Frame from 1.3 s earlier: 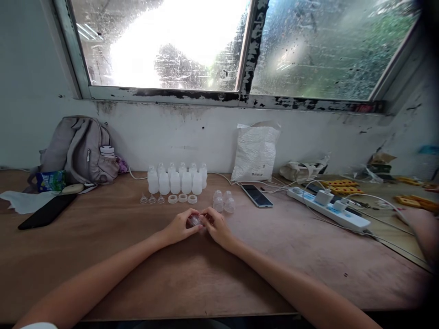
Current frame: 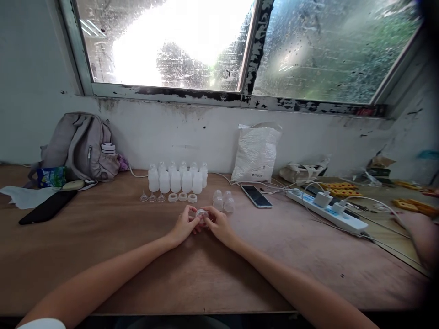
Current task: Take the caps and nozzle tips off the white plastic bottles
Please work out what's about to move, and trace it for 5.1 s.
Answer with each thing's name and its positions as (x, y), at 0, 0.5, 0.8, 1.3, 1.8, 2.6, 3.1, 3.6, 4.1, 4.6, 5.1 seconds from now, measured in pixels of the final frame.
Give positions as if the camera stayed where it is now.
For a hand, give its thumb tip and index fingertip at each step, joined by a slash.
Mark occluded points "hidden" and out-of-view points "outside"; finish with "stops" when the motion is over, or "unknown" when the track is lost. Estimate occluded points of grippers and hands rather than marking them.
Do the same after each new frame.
white screw ring with clear nipple: (201, 215) (201, 218) (200, 219) (201, 213) (203, 217) (201, 219) (209, 202) (207, 202) stops
white plastic bottle: (164, 183) (164, 183) (164, 183) (164, 183) (164, 183) (174, 184) (198, 213) (204, 217) stops
left hand: (203, 216)/(198, 213) (200, 222)/(200, 216) (199, 219)/(200, 216) (201, 222)/(199, 208) (183, 191)/(185, 189) (174, 172)/(173, 172) (200, 206)/(199, 195) (212, 229)/(211, 215) (212, 230)/(210, 217) (212, 232)/(212, 215) (212, 231)/(213, 214)
right hand: (204, 216)/(200, 212) (206, 222)/(203, 217) (205, 222)/(201, 217) (205, 215)/(206, 212) (204, 221)/(202, 212) (203, 224)/(201, 215) (212, 206)/(212, 199) (211, 210)/(207, 197) (211, 211)/(206, 197) (205, 222)/(206, 201) (205, 221)/(208, 202)

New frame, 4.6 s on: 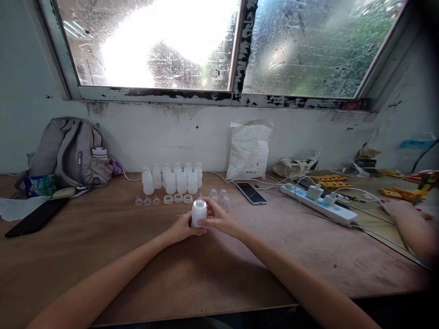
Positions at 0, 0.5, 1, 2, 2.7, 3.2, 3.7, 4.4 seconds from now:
white screw ring with clear nipple: (200, 205) (200, 204) (212, 210) (214, 211) (204, 188) (182, 192) (198, 200) (201, 207)
white plastic bottle: (198, 218) (199, 216) (203, 226) (206, 239) (200, 205) (182, 207) (185, 210) (185, 212)
clear dome cap: hidden hidden hidden hidden hidden (213, 202) (211, 191) (208, 204)
left hand: (207, 232)/(207, 215) (207, 231)/(207, 213) (209, 234)/(207, 221) (213, 252)/(216, 245) (206, 217)/(204, 206) (187, 210)/(183, 199) (189, 219)/(184, 204) (188, 219)/(185, 207)
right hand: (199, 222)/(200, 202) (199, 221)/(202, 202) (205, 208)/(201, 209) (205, 217)/(203, 214) (194, 193)/(197, 191) (214, 198)/(212, 193) (221, 188)/(218, 182) (211, 202)/(211, 197)

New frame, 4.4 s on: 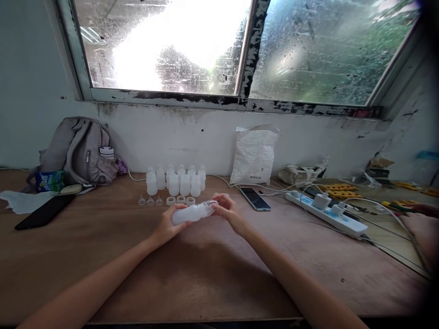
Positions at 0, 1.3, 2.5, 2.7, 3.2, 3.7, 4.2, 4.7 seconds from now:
white screw ring with clear nipple: (204, 210) (212, 232) (206, 216) (208, 219) (210, 222) (209, 226) (209, 222) (212, 227)
white plastic bottle: (187, 215) (192, 236) (189, 221) (190, 223) (190, 225) (190, 227) (190, 225) (192, 229)
clear dome cap: (211, 207) (220, 231) (215, 215) (217, 219) (219, 222) (216, 226) (217, 222) (220, 227)
left hand: (190, 222)/(188, 209) (194, 245)/(196, 227) (193, 228)/(192, 214) (193, 232)/(193, 217) (194, 235)/(193, 219) (194, 238)/(194, 222) (193, 234)/(193, 219) (195, 239)/(195, 222)
right hand: (214, 206)/(214, 201) (211, 209)/(209, 224) (213, 204)/(208, 210) (213, 203)/(210, 213) (211, 207)/(209, 215) (206, 211)/(206, 219) (211, 205)/(205, 217) (215, 201)/(210, 217)

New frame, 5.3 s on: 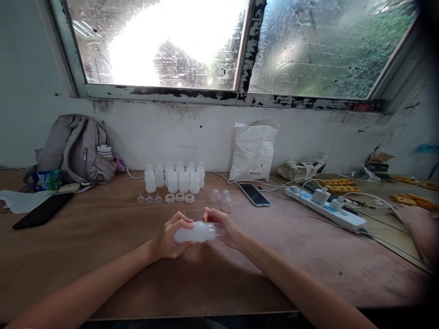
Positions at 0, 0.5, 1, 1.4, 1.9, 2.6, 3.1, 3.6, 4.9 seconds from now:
white screw ring with clear nipple: (211, 231) (210, 232) (215, 222) (212, 229) (213, 226) (193, 203) (193, 203) (180, 182) (160, 170)
white plastic bottle: (191, 234) (191, 236) (197, 226) (193, 230) (194, 229) (192, 220) (192, 220) (182, 198) (162, 180)
clear dome cap: (218, 231) (218, 232) (221, 221) (220, 229) (220, 226) (193, 199) (192, 198) (180, 176) hidden
left hand: (191, 244)/(193, 228) (192, 246)/(193, 230) (200, 236)/(199, 219) (197, 242)/(197, 222) (196, 237)/(198, 216) (195, 232)/(192, 215) (195, 202)/(195, 190) (183, 178)/(183, 174) (163, 167)/(163, 165)
right hand: (207, 208)/(207, 221) (206, 210)/(207, 223) (212, 200)/(212, 213) (210, 202)/(209, 220) (212, 200)/(211, 215) (214, 200)/(206, 201) (210, 203)/(204, 206) (210, 205)/(205, 206) (202, 216)/(201, 219)

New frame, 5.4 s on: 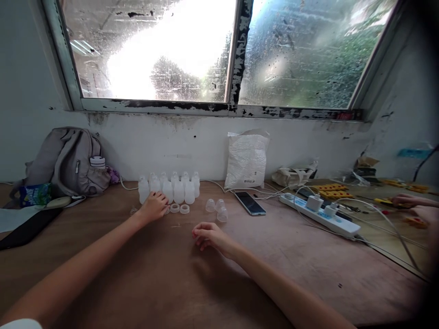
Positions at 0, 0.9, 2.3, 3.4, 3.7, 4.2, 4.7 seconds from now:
white screw ring: (165, 209) (166, 217) (182, 229) (178, 225) (179, 226) (177, 227) (181, 231)
clear silicone nipple: (157, 214) (168, 218) (183, 231) (181, 225) (183, 227) stops
left hand: (169, 205)/(168, 205) (169, 215)/(169, 214) (187, 234)/(188, 223) (182, 232)/(181, 219) (183, 234)/(183, 221) (181, 233)/(182, 221) (181, 230)/(184, 220)
right hand: (194, 232)/(194, 235) (192, 235)/(193, 236) (194, 233)/(193, 232) (184, 226)/(183, 223) (187, 227)/(185, 230) (189, 226)/(189, 230) (187, 224)/(186, 223)

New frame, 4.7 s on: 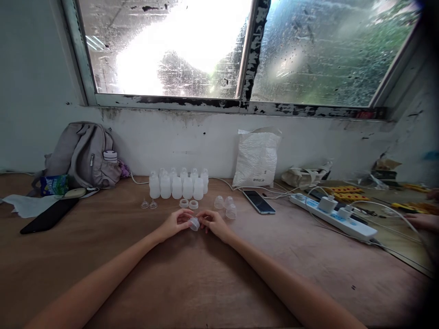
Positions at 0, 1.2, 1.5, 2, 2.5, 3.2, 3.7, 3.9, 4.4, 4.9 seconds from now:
white screw ring: (194, 224) (193, 219) (202, 213) (200, 214) (207, 213) (196, 206) (199, 208) (201, 209) (195, 206) (197, 206)
clear silicone nipple: (195, 222) (193, 215) (201, 211) (200, 213) (205, 208) (197, 202) (201, 204) (203, 204) (196, 201) (198, 201)
white plastic bottle: (177, 188) (177, 188) (178, 188) (177, 189) (191, 216) (195, 223) (193, 232) (196, 230) (194, 226) (195, 226)
left hand: (193, 224)/(194, 215) (192, 226)/(193, 218) (179, 185)/(178, 181) (180, 182)/(176, 182) (195, 211)/(194, 209) (203, 230)/(201, 219) (201, 235)/(202, 233) (205, 235)/(206, 233) (204, 228)/(202, 223) (202, 225)/(202, 224)
right hand: (198, 219)/(196, 218) (198, 222)/(197, 218) (203, 214)/(206, 211) (202, 215)/(205, 213) (209, 217)/(209, 211) (201, 211)/(197, 202) (203, 211)/(197, 205) (199, 213)/(196, 209) (199, 217)/(201, 205) (207, 211)/(197, 203)

